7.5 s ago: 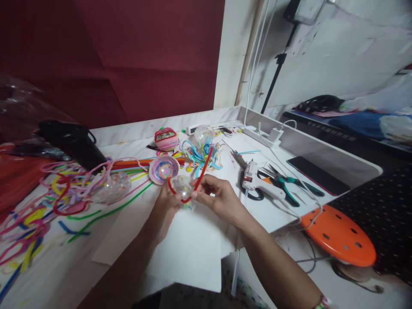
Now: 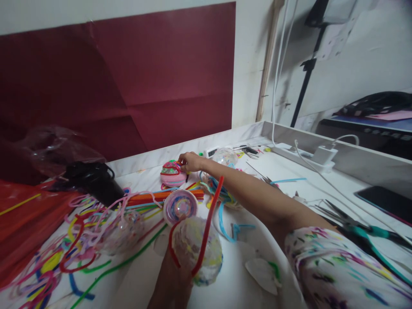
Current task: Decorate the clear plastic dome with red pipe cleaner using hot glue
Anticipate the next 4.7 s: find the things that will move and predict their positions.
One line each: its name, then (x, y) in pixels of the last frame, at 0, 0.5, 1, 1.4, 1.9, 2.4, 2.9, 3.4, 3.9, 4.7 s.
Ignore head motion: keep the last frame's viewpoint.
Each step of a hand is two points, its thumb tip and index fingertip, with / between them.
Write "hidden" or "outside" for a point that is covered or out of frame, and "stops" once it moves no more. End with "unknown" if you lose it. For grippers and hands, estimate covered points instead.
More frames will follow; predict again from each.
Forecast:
clear plastic dome: hidden hidden (197, 244) (197, 241) (193, 245) (195, 245) (189, 249) stops
pink pipe-cleaner ball with red and green top: (173, 175) (172, 174) (175, 174) (176, 175) (179, 175) (181, 177) stops
right hand: (182, 170)/(178, 165) (174, 167)/(179, 164) (180, 165)/(179, 160) (172, 173)/(174, 164) (188, 178)/(177, 166) (196, 179)/(183, 171) (188, 176)/(188, 170) (184, 176)/(186, 170) stops

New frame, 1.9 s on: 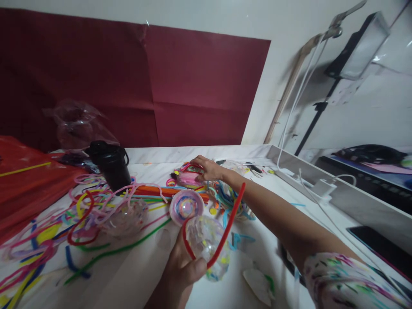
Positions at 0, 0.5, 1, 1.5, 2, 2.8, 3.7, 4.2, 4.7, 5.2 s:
clear plastic dome: (205, 239) (207, 240) (206, 241) (206, 240) (206, 241) (206, 241) (206, 241) (206, 241) (206, 240) (196, 225)
red pipe cleaner: (222, 242) (224, 245) (223, 246) (224, 245) (224, 246) (223, 246) (223, 246) (224, 246) (223, 246) (210, 223)
left hand: (200, 265)/(197, 213) (202, 265)/(200, 218) (206, 261)/(197, 211) (204, 259)/(196, 208) (203, 263)/(198, 210) (202, 263)/(197, 212) (204, 262)/(196, 210) (205, 266)/(197, 216) (204, 265)/(198, 212) (199, 238)/(190, 205)
right hand: (197, 180)/(189, 166) (205, 182)/(194, 172) (198, 178)/(199, 172) (194, 177)/(198, 172) (196, 177)/(197, 171) (194, 178)/(198, 171) (200, 178)/(199, 170) (201, 178)/(199, 171) (196, 177)/(199, 171) (209, 192)/(207, 189)

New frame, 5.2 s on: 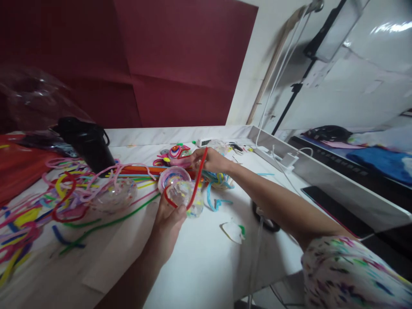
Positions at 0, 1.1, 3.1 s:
clear plastic dome: (182, 194) (186, 196) (192, 200)
red pipe cleaner: (194, 191) (199, 196) (204, 202)
left hand: (184, 202)/(176, 180) (199, 213)/(186, 182) (190, 204)/(177, 180)
right hand: (193, 168)/(192, 165) (193, 199)/(199, 195) (201, 200)/(201, 196)

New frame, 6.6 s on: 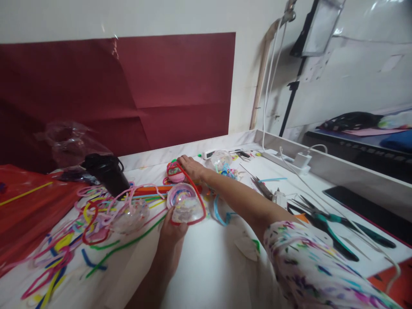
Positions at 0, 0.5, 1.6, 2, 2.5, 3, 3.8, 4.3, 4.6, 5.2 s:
clear plastic dome: hidden (189, 210) (181, 204) (184, 208) (184, 212) (189, 214) (208, 247) (215, 251) (213, 252) (210, 253)
red pipe cleaner: hidden (205, 204) (196, 200) (202, 206) (205, 211) (209, 210) (227, 234) (230, 236) (230, 237) (226, 237)
right hand: (184, 182)/(177, 165) (188, 178)/(180, 163) (202, 191)/(201, 190) (203, 215)/(207, 215) (200, 218)/(203, 223) (205, 217)/(208, 219) (228, 239)/(230, 243) (231, 241)/(234, 244) (230, 242)/(233, 246) (224, 240)/(228, 245)

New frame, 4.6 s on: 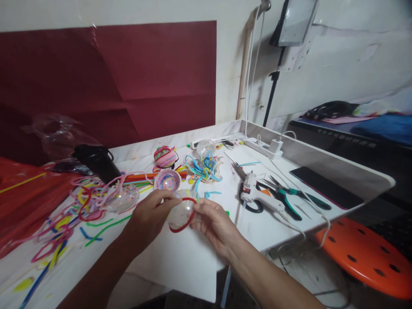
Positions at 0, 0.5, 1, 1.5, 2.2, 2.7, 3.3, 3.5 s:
left hand: (172, 204)/(181, 203) (172, 203)/(179, 209) (171, 205)/(182, 211) (173, 208)/(186, 207) (174, 207)/(184, 211) (183, 208)/(188, 213) (184, 210)/(191, 204) (185, 212)/(193, 209)

